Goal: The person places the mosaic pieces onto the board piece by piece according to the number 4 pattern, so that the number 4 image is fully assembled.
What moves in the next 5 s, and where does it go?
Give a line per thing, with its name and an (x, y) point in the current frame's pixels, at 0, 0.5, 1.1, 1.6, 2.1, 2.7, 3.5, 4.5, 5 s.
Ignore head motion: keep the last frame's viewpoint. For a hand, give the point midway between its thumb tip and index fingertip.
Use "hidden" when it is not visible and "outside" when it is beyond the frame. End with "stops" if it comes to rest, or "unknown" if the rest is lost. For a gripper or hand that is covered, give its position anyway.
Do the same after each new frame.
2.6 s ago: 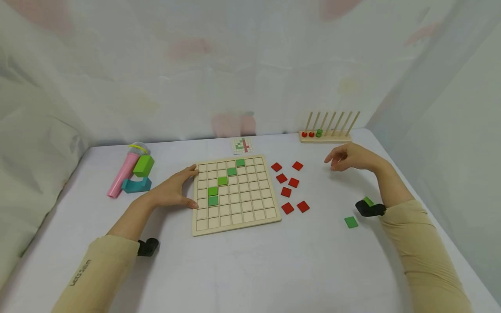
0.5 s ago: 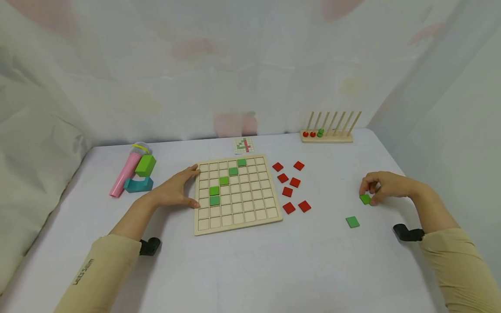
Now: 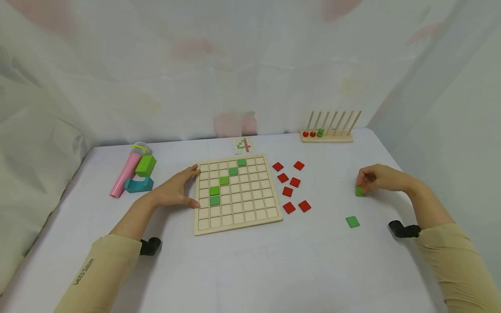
lime green square mosaic tile: (360, 190) (333, 175) (281, 176) (255, 180) (235, 177) (222, 189) (225, 198) stops
right hand: (357, 191) (329, 174) (275, 173) (249, 177) (228, 176) (215, 187) (218, 196) (220, 195) (236, 178)

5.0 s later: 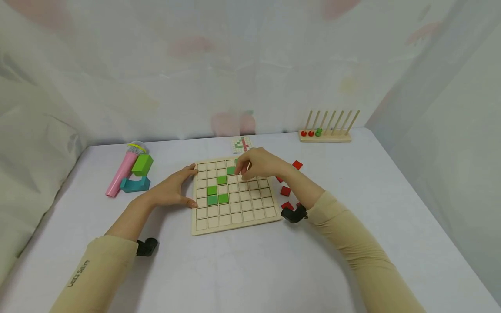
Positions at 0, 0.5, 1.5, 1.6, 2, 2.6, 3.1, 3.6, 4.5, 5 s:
green square mosaic tile: (351, 221) (351, 221) (351, 221) (351, 221) (351, 221) (350, 221) (343, 216) (316, 200) (269, 184) (252, 185)
right hand: (234, 177) (261, 170) (330, 212) (338, 216) (349, 223) (347, 225) (340, 217) (313, 199) (263, 182) (244, 182)

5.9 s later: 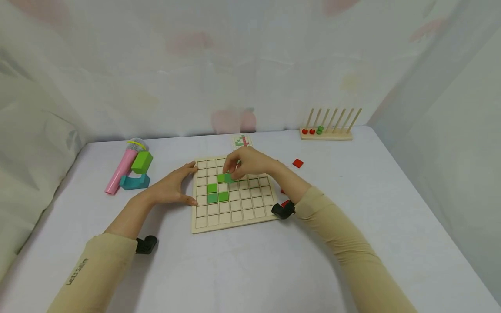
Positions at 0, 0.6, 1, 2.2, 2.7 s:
green square mosaic tile: (230, 178) (233, 190) (234, 193) stops
right hand: (223, 176) (226, 187) (227, 191) (230, 178) (254, 157)

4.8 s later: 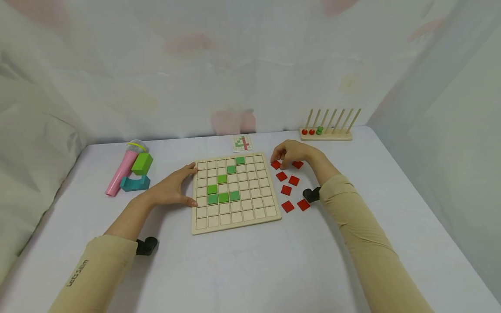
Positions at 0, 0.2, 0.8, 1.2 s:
right hand: (272, 166) (272, 165) (274, 162) (269, 156)

